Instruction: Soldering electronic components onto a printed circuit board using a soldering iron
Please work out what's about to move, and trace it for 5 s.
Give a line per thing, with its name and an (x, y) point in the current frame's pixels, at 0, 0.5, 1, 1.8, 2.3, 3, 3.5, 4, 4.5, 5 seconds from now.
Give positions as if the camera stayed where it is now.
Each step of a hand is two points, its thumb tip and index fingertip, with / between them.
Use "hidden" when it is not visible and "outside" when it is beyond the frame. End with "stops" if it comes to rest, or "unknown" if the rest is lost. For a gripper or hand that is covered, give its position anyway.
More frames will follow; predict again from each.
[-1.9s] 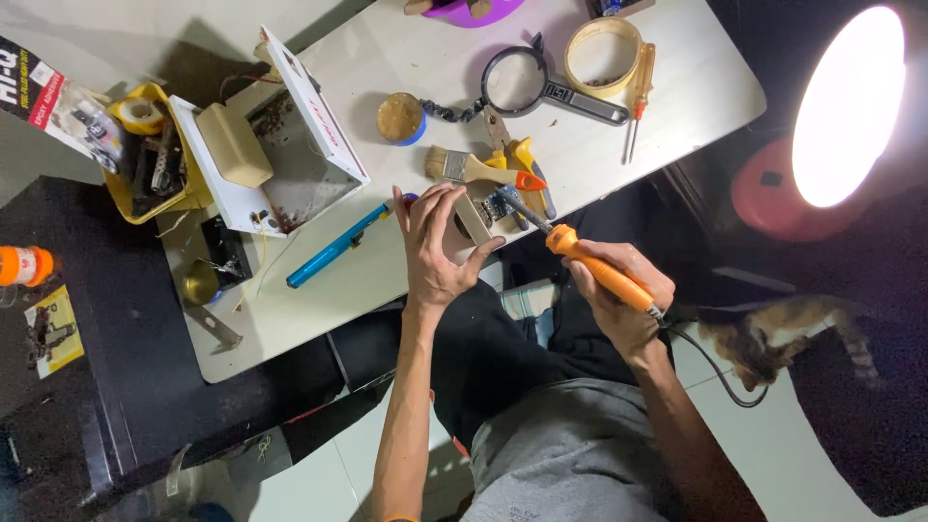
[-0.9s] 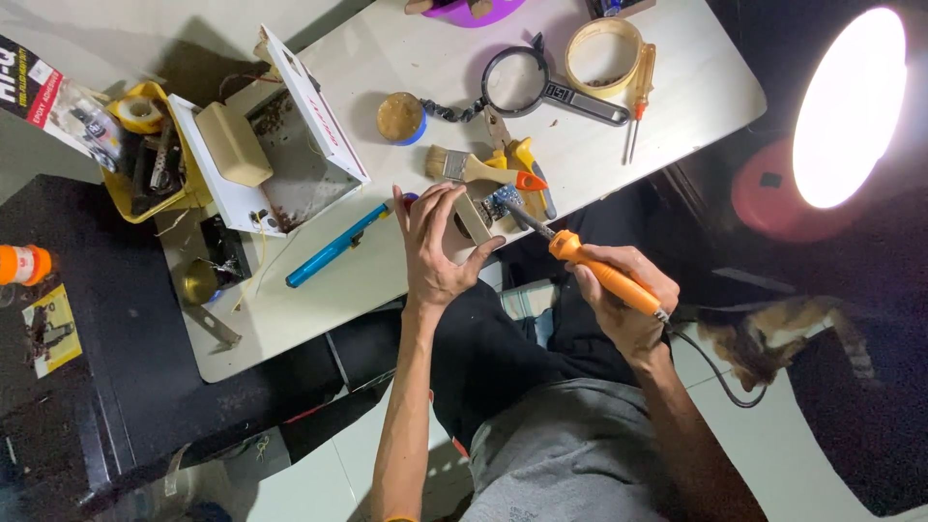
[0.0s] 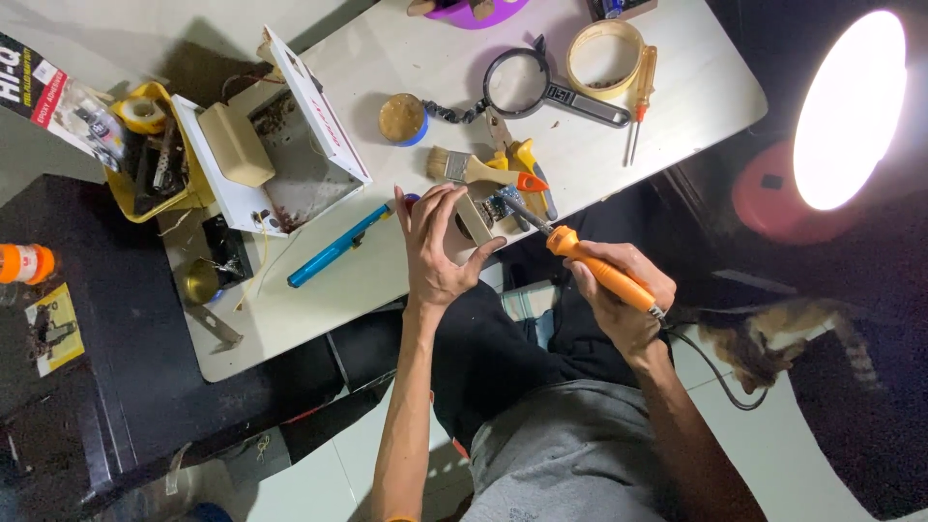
orange soldering iron: (584, 258) (587, 259) (600, 256) (638, 274) (592, 282) (587, 273) (588, 276) (585, 274) (586, 275) (572, 275)
right hand: (573, 249)/(583, 243) (579, 258)/(584, 249) (593, 256)/(602, 246) (631, 285)/(644, 267) (588, 287)/(595, 274) (578, 279)/(584, 268) (578, 282)/(584, 271) (577, 281)/(583, 270) (576, 282)/(582, 271) (565, 285)/(567, 272)

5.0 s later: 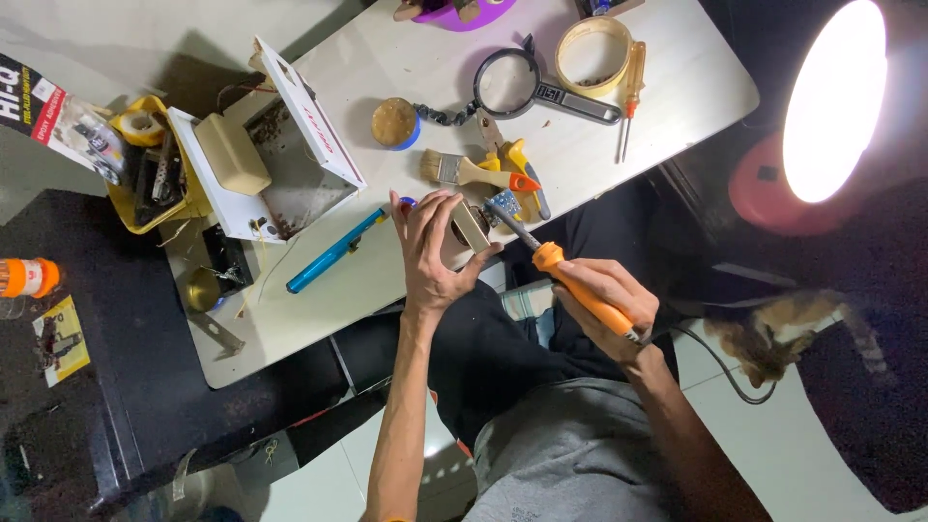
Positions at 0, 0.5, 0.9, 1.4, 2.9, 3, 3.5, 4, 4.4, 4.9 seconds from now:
orange soldering iron: (566, 274) (571, 273) (572, 270) (569, 272) (626, 281) (626, 282) (624, 283) (627, 277) (619, 277) (599, 281)
transformer with small circuit board: (474, 225) (473, 224) (473, 224) (473, 224) (383, 228) (383, 232) (383, 234) (453, 227) (465, 227) (462, 228)
left hand: (504, 244)/(458, 194) (502, 244)/(456, 195) (503, 242)/(457, 194) (503, 242)/(456, 193) (347, 241)/(392, 203) (347, 242)/(397, 208) (348, 244)/(401, 206) (481, 248)/(434, 201) (492, 246)/(447, 198) (488, 249)/(446, 195)
right hand: (559, 285)/(559, 272) (563, 281)/(567, 267) (561, 276)/(566, 263) (561, 278)/(567, 265) (628, 290)/(634, 271) (627, 291)/(633, 273) (624, 288)/(631, 271) (621, 280)/(632, 267) (615, 280)/(623, 264) (590, 283)/(599, 266)

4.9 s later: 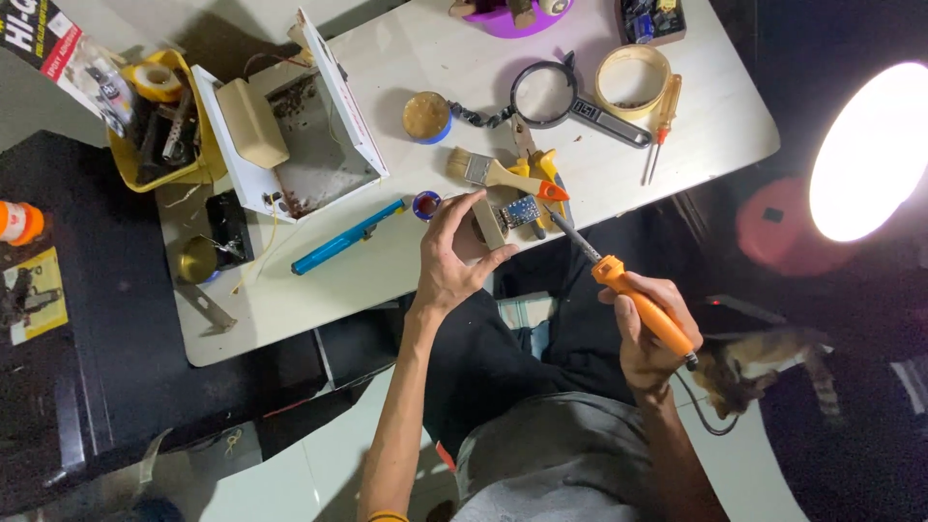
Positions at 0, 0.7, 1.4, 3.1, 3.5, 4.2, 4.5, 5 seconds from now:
orange soldering iron: (625, 290) (645, 309) (659, 305) (649, 301) (649, 303) (647, 300) (655, 298) (642, 302)
transformer with small circuit board: (496, 222) (490, 235) (490, 235) (490, 235) (490, 235) (491, 228) (503, 243) (507, 247)
left hand: (518, 246)/(483, 187) (501, 333)/(493, 306) (561, 334)/(545, 285) outside (490, 421)/(480, 397) (512, 257)/(477, 198) (519, 263)/(491, 213) (521, 263)/(496, 218)
right hand: (616, 291)/(626, 276) (643, 311)/(654, 296) (655, 314)/(676, 299) (654, 314)/(663, 294) (653, 315)/(663, 294) (643, 302)/(658, 287) (648, 297)/(662, 284) (633, 304)/(646, 289)

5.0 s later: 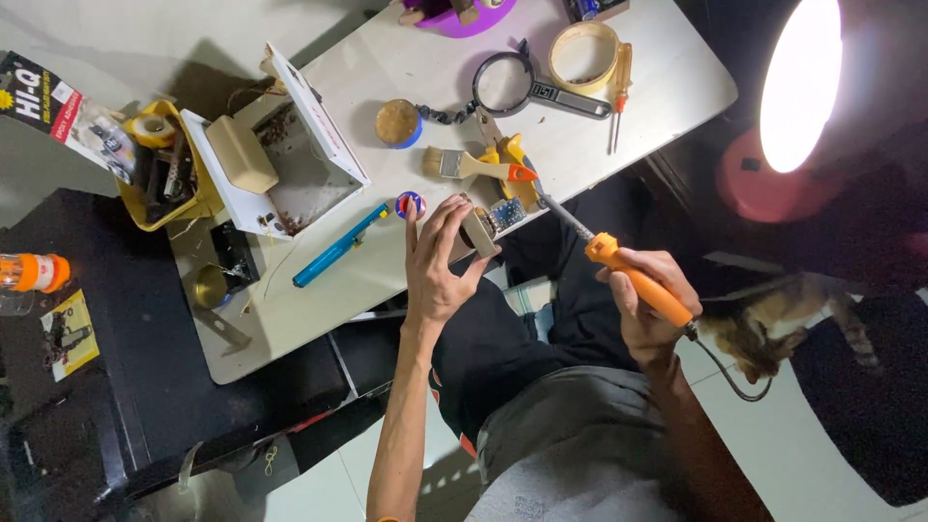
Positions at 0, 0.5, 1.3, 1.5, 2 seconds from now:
orange soldering iron: (618, 264) (589, 276) stops
right hand: (609, 267)/(620, 251) (583, 280)/(591, 263) stops

